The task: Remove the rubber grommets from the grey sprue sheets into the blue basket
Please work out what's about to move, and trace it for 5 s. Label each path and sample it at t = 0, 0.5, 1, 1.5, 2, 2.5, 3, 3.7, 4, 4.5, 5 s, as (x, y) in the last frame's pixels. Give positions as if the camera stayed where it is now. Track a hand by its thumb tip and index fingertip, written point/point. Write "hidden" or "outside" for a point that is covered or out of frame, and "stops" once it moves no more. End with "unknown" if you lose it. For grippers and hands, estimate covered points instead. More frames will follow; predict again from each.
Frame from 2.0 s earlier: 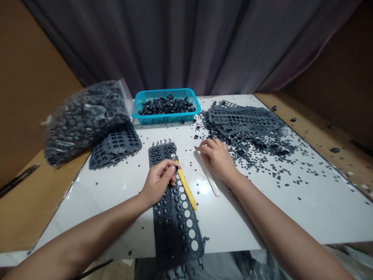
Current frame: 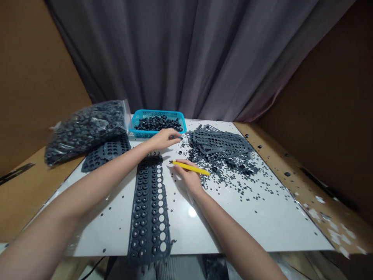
yellow craft knife: (191, 168) (177, 152) (173, 152) (174, 153) (174, 152) (173, 152) (174, 152) (174, 153) (175, 153) (186, 146) (177, 149)
left hand: (179, 144)/(181, 141) (157, 162)/(159, 160) (158, 164)/(161, 162) (157, 162)/(157, 164) (159, 162)/(158, 163) (158, 160)/(158, 163) (156, 157)/(157, 159) (152, 149)/(154, 149) (152, 151)/(157, 155) (152, 153)/(157, 156) (152, 151)/(154, 150)
right hand: (176, 164)/(176, 162) (167, 159)/(166, 159) (166, 159)/(164, 162) (166, 159)/(165, 161) (165, 159)/(163, 162) (166, 160)/(164, 162) (166, 160)/(164, 161) (165, 160)/(163, 162) (165, 159)/(163, 162) (172, 147)/(170, 144) (166, 154)/(165, 156)

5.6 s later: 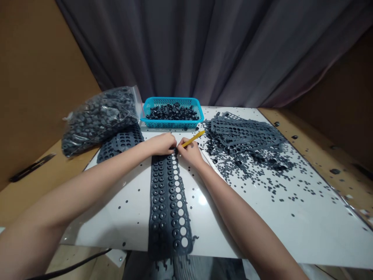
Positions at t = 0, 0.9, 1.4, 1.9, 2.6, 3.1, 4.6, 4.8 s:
left hand: (172, 151)/(172, 152) (171, 148)/(172, 150) (174, 150)/(173, 149) (173, 150)/(174, 149) (172, 147)/(172, 150) (170, 146)/(171, 148) (179, 146)/(184, 145) (181, 150)/(181, 151)

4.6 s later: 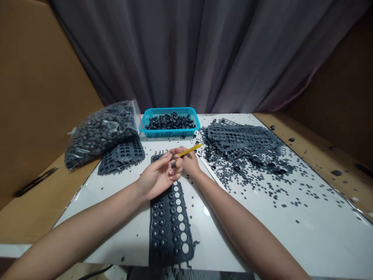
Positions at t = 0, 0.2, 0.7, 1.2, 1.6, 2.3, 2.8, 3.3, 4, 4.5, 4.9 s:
yellow craft knife: (188, 151) (189, 151) (190, 151) (202, 137) (206, 136) (204, 149) (204, 166) (194, 184) (206, 144) (210, 151) (212, 157)
small black rubber grommet: (173, 163) (174, 166) (175, 164) (167, 153) (161, 148) (159, 146) (161, 146) hidden hidden hidden hidden
left hand: (175, 155)/(179, 153) (176, 158)/(176, 160) (178, 160)/(175, 167) (165, 146)/(170, 158) (158, 141)/(166, 150) (155, 141)/(164, 147) (160, 143)/(162, 151) (162, 147)/(161, 155) (157, 144)/(163, 153) stops
right hand: (177, 155)/(178, 158) (178, 155)/(179, 158) (177, 154)/(178, 158) (180, 136)/(177, 134) (174, 141)/(174, 141) (168, 145)/(165, 143) (170, 149)/(164, 146) (175, 147)/(166, 145) (169, 145)/(170, 145) (165, 149)/(164, 147) (166, 149)/(164, 147)

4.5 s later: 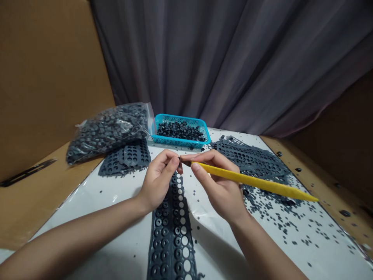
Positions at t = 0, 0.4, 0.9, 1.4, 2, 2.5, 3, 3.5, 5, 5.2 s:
yellow craft knife: (250, 180) (250, 186) (253, 191) (265, 211) (245, 219) (227, 220) (258, 185) (264, 178) (256, 192) (255, 194)
small black rubber grommet: hidden hidden hidden (184, 166) (185, 164) (183, 163) (184, 160) stops
left hand: (177, 158)/(180, 165) (178, 158)/(180, 165) (177, 157)/(180, 166) (185, 160)/(187, 170) (186, 161)/(183, 171) (185, 160)/(182, 168) (184, 155)/(188, 161) (184, 154)/(192, 162) (183, 153)/(189, 165) (183, 153)/(188, 167)
right hand: (193, 165)/(192, 164) (191, 165)/(190, 163) (192, 165)/(191, 165) (197, 170)/(192, 171) (196, 168)/(186, 173) (191, 169)/(180, 171) (207, 155)/(204, 152) (206, 156)/(205, 154) (197, 164)/(193, 161) (196, 165)/(192, 161)

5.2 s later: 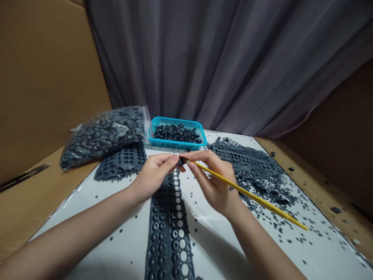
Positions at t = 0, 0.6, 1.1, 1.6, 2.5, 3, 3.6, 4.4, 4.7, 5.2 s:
yellow craft knife: hidden (243, 183) (246, 180) (244, 185) (247, 179) (241, 184) (283, 168) (239, 183) (239, 188) (239, 188)
long grey rubber sprue sheet with grommets: (167, 226) (167, 226) (167, 226) (167, 226) (167, 226) (167, 226) (167, 226) (167, 226) (167, 226) (176, 258)
small black rubber grommet: (181, 162) (180, 161) (180, 162) (181, 162) (179, 159) (179, 157) (192, 165) hidden hidden hidden
left hand: (179, 156)/(184, 169) (179, 154)/(185, 162) (180, 156)/(183, 167) (179, 156)/(183, 168) (179, 153)/(182, 162) (178, 152)/(183, 161) (196, 163)/(196, 158) (184, 155)/(185, 150) (165, 176)/(161, 167) (171, 172)/(167, 169)
right hand: (191, 166)/(187, 163) (195, 160)/(192, 157) (191, 163)/(189, 161) (191, 163)/(188, 161) (193, 159)/(191, 158) (192, 159)/(190, 157) (224, 141)/(221, 140) (234, 166)/(224, 164) (216, 189)/(211, 191) (214, 187)/(208, 188)

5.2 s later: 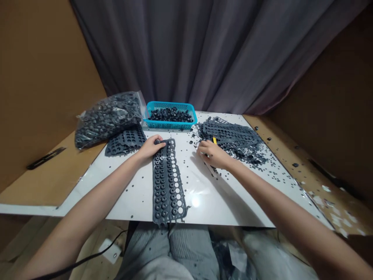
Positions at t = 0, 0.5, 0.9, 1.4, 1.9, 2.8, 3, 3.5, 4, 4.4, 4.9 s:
long grey rubber sprue sheet with grommets: (167, 178) (166, 181) (167, 187) (168, 188) (168, 187) (167, 187) (168, 185) (168, 186) (167, 187) (166, 178) (166, 179)
left hand: (166, 144)/(163, 143) (171, 148)/(171, 143) (176, 154)/(175, 157) (173, 142)/(172, 151) (168, 139)/(168, 148) (168, 142)/(168, 147) (177, 160)/(176, 153) (177, 156)/(178, 159) (170, 144)/(171, 151) (170, 150)/(171, 150) (175, 156)/(177, 152)
right hand: (200, 153)/(196, 154) (174, 152)/(177, 153) (173, 161)/(175, 166) (176, 147)/(181, 154) (194, 137)/(189, 148) (174, 158)/(180, 161) (179, 154)/(183, 160) (177, 160)/(179, 161) (186, 144)/(189, 154) (186, 147)/(184, 151) (176, 155)/(184, 161)

